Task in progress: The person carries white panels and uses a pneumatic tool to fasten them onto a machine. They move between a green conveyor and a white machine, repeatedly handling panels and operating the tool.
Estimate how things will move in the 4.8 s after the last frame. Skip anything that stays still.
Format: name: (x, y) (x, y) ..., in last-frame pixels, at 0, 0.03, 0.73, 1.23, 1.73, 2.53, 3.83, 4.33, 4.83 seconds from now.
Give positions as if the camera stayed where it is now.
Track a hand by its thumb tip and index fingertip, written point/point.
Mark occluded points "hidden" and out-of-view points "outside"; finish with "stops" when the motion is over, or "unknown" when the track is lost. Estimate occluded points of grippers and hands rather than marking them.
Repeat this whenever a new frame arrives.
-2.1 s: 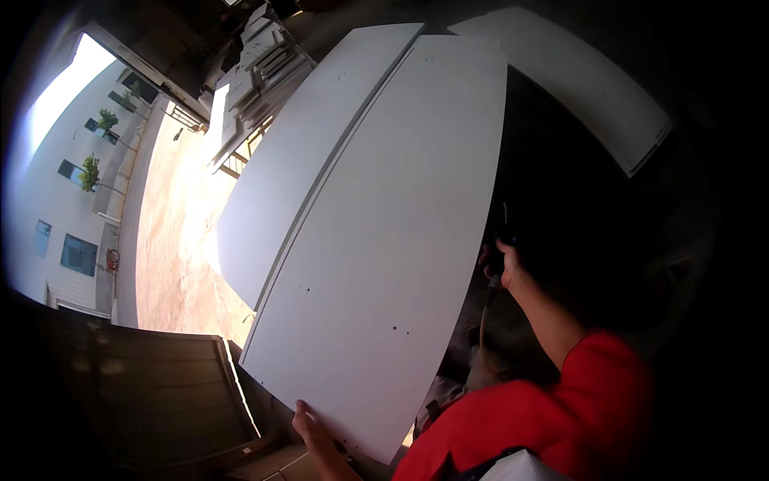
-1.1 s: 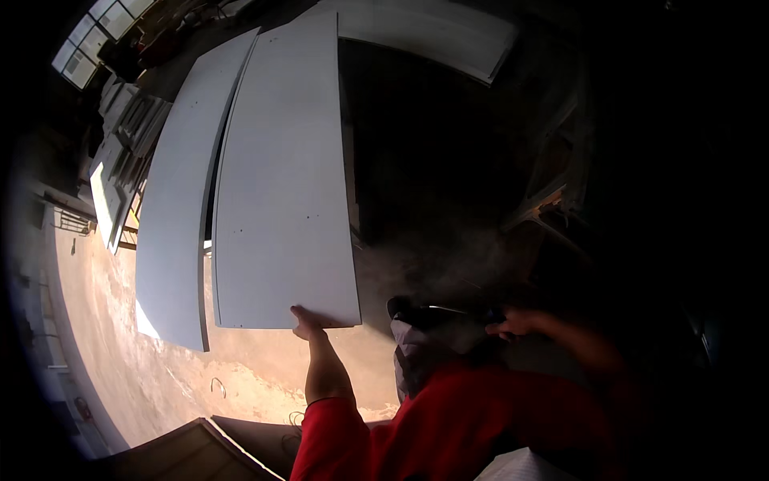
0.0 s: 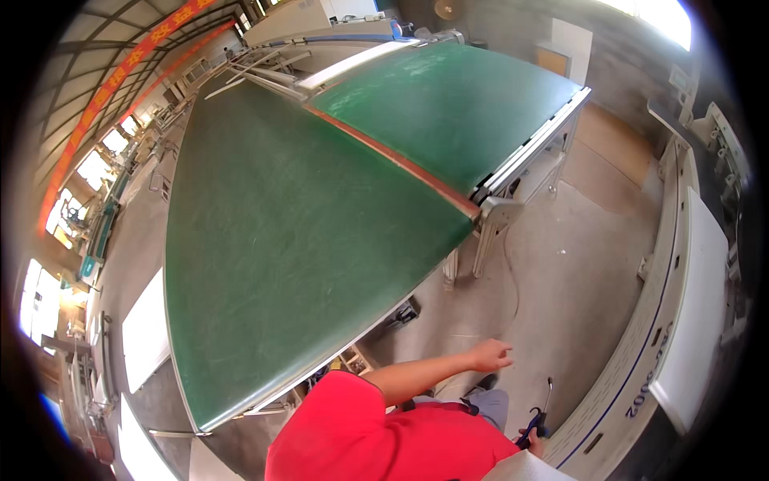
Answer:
blue and black air gun: (537, 423) (541, 416) (618, 242) (624, 204) (629, 150) (670, 203) (708, 191) stops
stack of white panels: (697, 310) (697, 310) (697, 310) (697, 310) (697, 310) (697, 310) (697, 310) (693, 266) (678, 256)
left hand: (505, 360)/(505, 349) (518, 350)/(518, 339) (578, 222)/(573, 225) (601, 131)/(596, 131) (603, 118)/(599, 119) (640, 125)/(639, 128) (692, 190)/(696, 187) (680, 190)/(673, 188) (699, 222)/(707, 222)
right hand: (538, 426)/(526, 430) (544, 417)/(530, 422) (623, 213)/(620, 223) (628, 176)/(626, 185) (627, 121)/(625, 129) (677, 196)/(672, 191) (669, 250)/(657, 258) (671, 270)/(666, 279) (644, 245)/(644, 252)

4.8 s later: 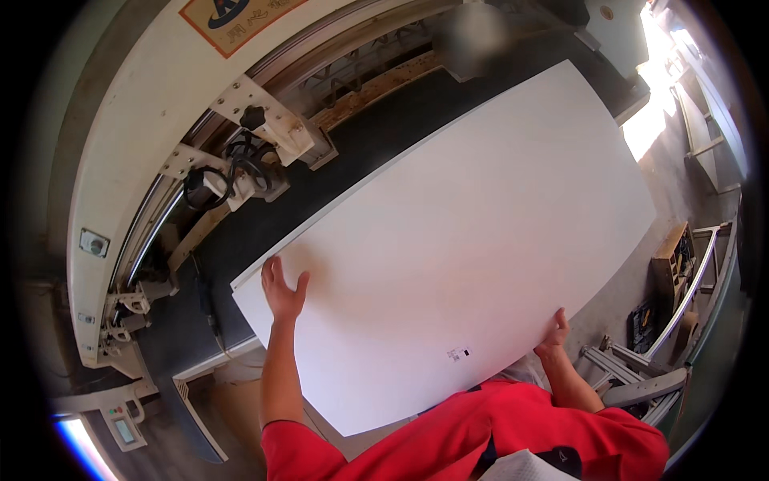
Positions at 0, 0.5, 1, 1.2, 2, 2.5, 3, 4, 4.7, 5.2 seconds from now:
stack of white panels: (451, 253) (504, 226) (609, 196) (672, 140) (725, 130) hidden hidden hidden (665, 16) (667, 47)
left hand: (306, 275)/(279, 260) (342, 226)/(331, 222) (525, 270)/(456, 217) unknown
right hand: (562, 308)/(543, 298) (579, 294)/(557, 282) (621, 288)/(606, 271) (681, 257)/(668, 238) (725, 195)/(718, 180) unknown

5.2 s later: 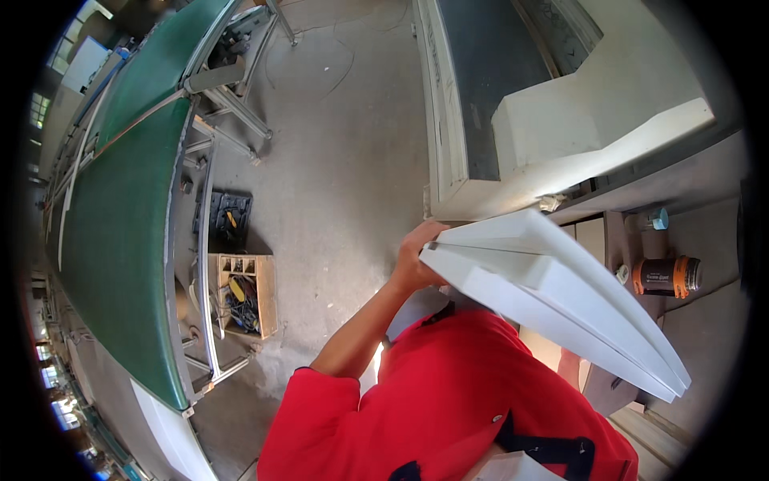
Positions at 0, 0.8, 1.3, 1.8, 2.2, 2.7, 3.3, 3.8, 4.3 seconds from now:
stack of white panels: (553, 289) (528, 230) (517, 182) (504, 182) (510, 169) (485, 183) (552, 124) hidden hidden
left hand: (456, 262)/(450, 233) (413, 200)/(411, 191) (400, 195)/(401, 190) (408, 172)/(403, 174) (428, 160)/(414, 140) (354, 212)/(353, 193) (275, 121)/(273, 124) (274, 57)/(272, 66) outside

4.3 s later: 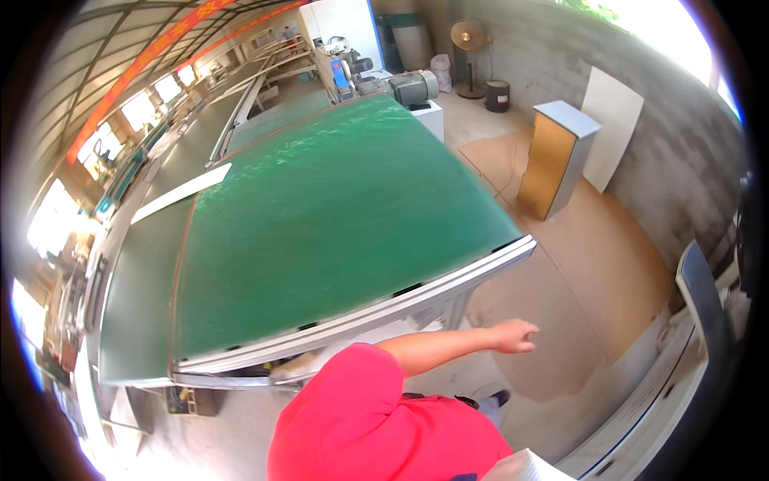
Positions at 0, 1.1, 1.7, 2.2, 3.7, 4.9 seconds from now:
white panel with label and two holes: (610, 124) (610, 124) (610, 124) (606, 123) (622, 148) (643, 112)
left hand: (527, 348)/(532, 330) (611, 122)/(606, 121) (595, 75)/(591, 77) (592, 67)/(591, 70) (593, 72)/(598, 78) (630, 67)/(632, 69)
right hand: (497, 461)/(492, 463) (651, 215)/(650, 215) (641, 144)/(639, 147) (637, 138)/(632, 138) (666, 164)/(667, 173) (650, 103)/(649, 109)

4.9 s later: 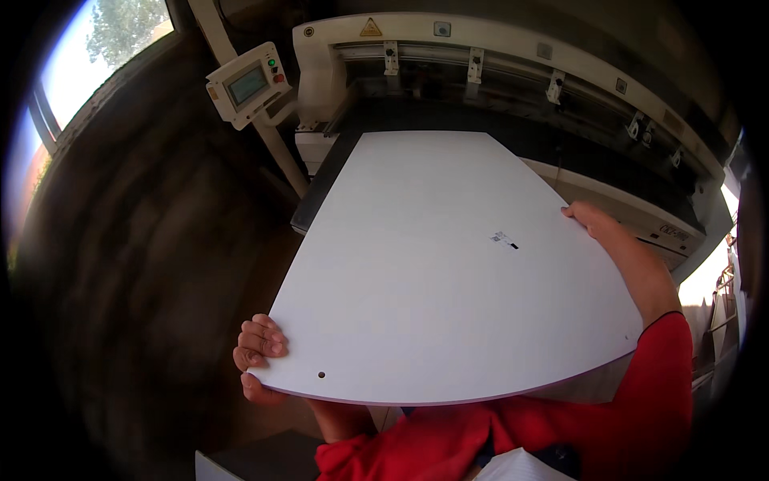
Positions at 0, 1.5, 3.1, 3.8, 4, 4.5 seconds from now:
blue and black air gun: hidden hidden (561, 156) (548, 179) (528, 148) (502, 201)
white panel with label and two holes: (445, 271) (447, 214) (431, 234) (459, 215) (465, 220) (462, 264)
left hand: (246, 372)/(261, 359) (487, 321)/(487, 327) (483, 335)/(481, 339) (487, 242)/(472, 255) (496, 253)/(479, 262) (509, 311)/(510, 317)
right hand: (556, 208)/(557, 216) (497, 173)/(496, 156) (557, 163)/(561, 162) (561, 185)/(559, 185) (536, 178)/(531, 177) (527, 218)/(520, 219)

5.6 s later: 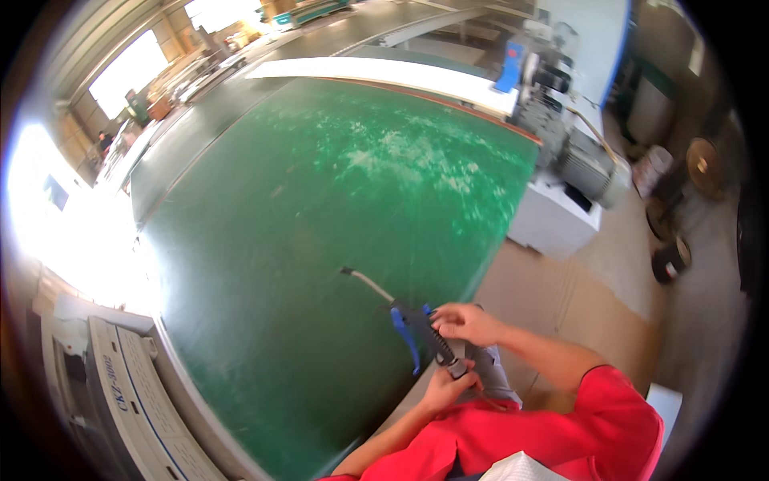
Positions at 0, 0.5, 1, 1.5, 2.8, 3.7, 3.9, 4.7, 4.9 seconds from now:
blue and black air gun: (417, 328) (462, 268) (466, 273) (486, 377) outside outside outside outside outside
long narrow white board: (390, 75) (446, 113) (402, 122) (423, 134) stops
left hand: (476, 378)/(475, 376) (526, 274)/(519, 269) (529, 268)/(522, 268) (534, 316)/(526, 317) outside outside outside outside outside
right hand: (443, 322)/(437, 315) (498, 140)/(502, 130) (452, 145)/(456, 138) (455, 348)/(430, 363) outside outside outside outside outside

